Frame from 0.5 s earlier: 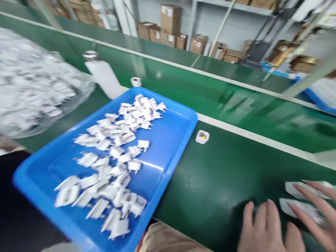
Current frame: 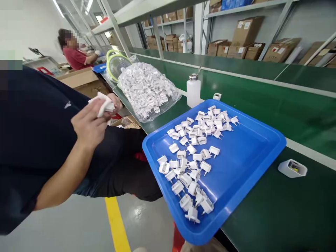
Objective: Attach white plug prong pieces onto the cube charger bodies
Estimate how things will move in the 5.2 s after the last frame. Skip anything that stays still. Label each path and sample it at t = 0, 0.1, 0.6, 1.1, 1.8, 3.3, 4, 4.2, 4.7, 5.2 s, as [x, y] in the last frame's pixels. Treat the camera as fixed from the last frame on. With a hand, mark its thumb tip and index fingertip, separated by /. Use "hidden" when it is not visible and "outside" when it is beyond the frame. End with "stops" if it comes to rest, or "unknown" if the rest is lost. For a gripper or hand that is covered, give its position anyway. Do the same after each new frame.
white cube charger body: [292, 169] [292, 169] [292, 169] [292, 169] [292, 169] [280, 229] [283, 229] [304, 238] [305, 242] [316, 246]

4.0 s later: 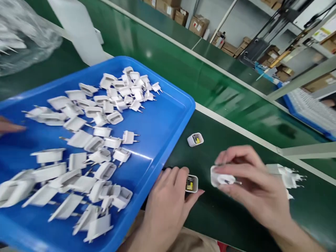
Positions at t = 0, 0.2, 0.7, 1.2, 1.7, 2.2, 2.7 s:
white cube charger body: [192, 183] [202, 182] [202, 184] [207, 182] [204, 183] [204, 180] [205, 178]
white plug prong piece: [223, 178] [218, 174] [220, 169] [223, 175] [208, 178] stops
left hand: [194, 186]/[189, 175] [198, 186]/[202, 175] [211, 199]/[202, 170] [209, 192]/[203, 182] [204, 187]/[203, 183] [202, 185]/[204, 184] [201, 185]/[203, 187]
right hand: [219, 178]/[215, 170] [218, 180]/[217, 175] [223, 170]/[217, 167] [221, 189]/[221, 175] [213, 187]/[212, 183] [212, 190]/[209, 186] [206, 185]/[207, 190]

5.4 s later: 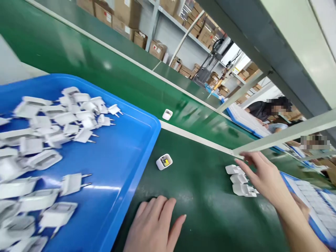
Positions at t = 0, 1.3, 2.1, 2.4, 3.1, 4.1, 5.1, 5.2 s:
white cube charger body: [164, 162] [172, 206] [182, 220] [185, 218] [184, 216] [250, 177] hidden hidden
white plug prong piece: [72, 183] [76, 184] [195, 201] [196, 210] [191, 218] [255, 176] hidden hidden
white plug prong piece: [58, 214] [58, 214] [58, 214] [58, 214] [58, 214] [58, 214] [58, 214] [75, 211]
left hand: [178, 213]/[175, 206] [170, 217]/[174, 196] [185, 223]/[178, 197] [189, 219]/[178, 225] [182, 217]/[181, 223] [190, 216]/[180, 199] unknown
right hand: [237, 161]/[239, 157] [75, 189]/[66, 190] [199, 206]/[190, 196] [200, 214]/[192, 204] [192, 219]/[187, 215] [259, 173]/[261, 175] [79, 245]/outside [75, 229]/[48, 244]

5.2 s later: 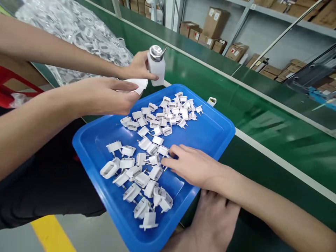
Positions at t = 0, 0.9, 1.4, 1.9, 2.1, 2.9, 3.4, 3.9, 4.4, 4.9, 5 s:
white cube charger body: hidden [238, 209] [238, 215] [237, 218] [237, 217] [233, 201] outside stops
white cube charger body: [212, 102] [212, 102] [212, 102] [212, 102] [212, 102] [212, 102] [212, 102] [309, 145] [242, 197] [249, 213] [246, 213]
white plug prong piece: [177, 162] [261, 202] [257, 208] [250, 219] [245, 219] [243, 203] outside stops
white plug prong piece: [163, 150] [163, 150] [163, 150] [163, 150] [163, 150] [163, 150] [163, 150] [163, 150] [163, 150] [216, 154] [271, 193]
right hand: [175, 168]/[166, 167] [263, 206]/[261, 199] [262, 213]/[261, 200] [255, 223]/[252, 211] [253, 223]/[250, 211] [253, 215]/[249, 219] outside [276, 143]/[277, 137] [230, 170]/[225, 157] [214, 168]/[208, 160] [258, 191]/[253, 180]

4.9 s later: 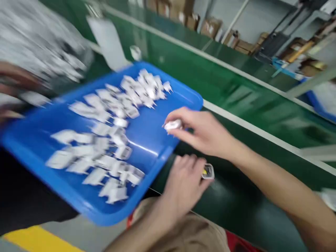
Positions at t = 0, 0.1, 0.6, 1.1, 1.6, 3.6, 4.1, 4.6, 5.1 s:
white cube charger body: [208, 172] [209, 174] [212, 183] [213, 186] [210, 184] hidden hidden hidden [331, 204]
white cube charger body: [115, 31] [115, 31] [115, 31] [115, 31] [115, 31] [115, 31] [184, 137] [199, 141] [216, 146]
white plug prong piece: [173, 125] [213, 146] [225, 166] [227, 163] [217, 171] hidden hidden hidden hidden
left hand: [211, 180]/[206, 172] [210, 175]/[206, 169] [212, 174]/[209, 169] [212, 178]/[207, 177] [212, 177]/[205, 181] unknown
right hand: [173, 139]/[167, 133] [206, 149]/[202, 140] [226, 169]/[226, 164] [231, 171]/[227, 159] [221, 179]/[217, 172] [196, 83]/[196, 74] unknown

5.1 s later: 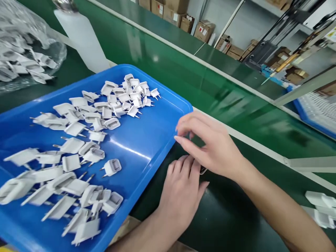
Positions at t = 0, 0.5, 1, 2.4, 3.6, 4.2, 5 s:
white cube charger body: [204, 170] [183, 201] [191, 196] [189, 192] [186, 195] [188, 186] [194, 196]
white plug prong piece: [112, 167] [111, 176] [222, 186] [197, 193] [192, 196] [189, 178] [193, 186]
left hand: [201, 178]/[200, 164] [186, 207]/[190, 190] [190, 202]/[193, 185] [188, 191]/[194, 187] [189, 196]/[192, 191] [192, 201]/[191, 193] [199, 200]/[195, 194]
right hand: [172, 140]/[169, 144] [116, 173]/[109, 173] [216, 190]/[214, 182] [196, 208]/[191, 190] [191, 198]/[189, 195] [188, 196]/[189, 195] [227, 215]/[221, 209]

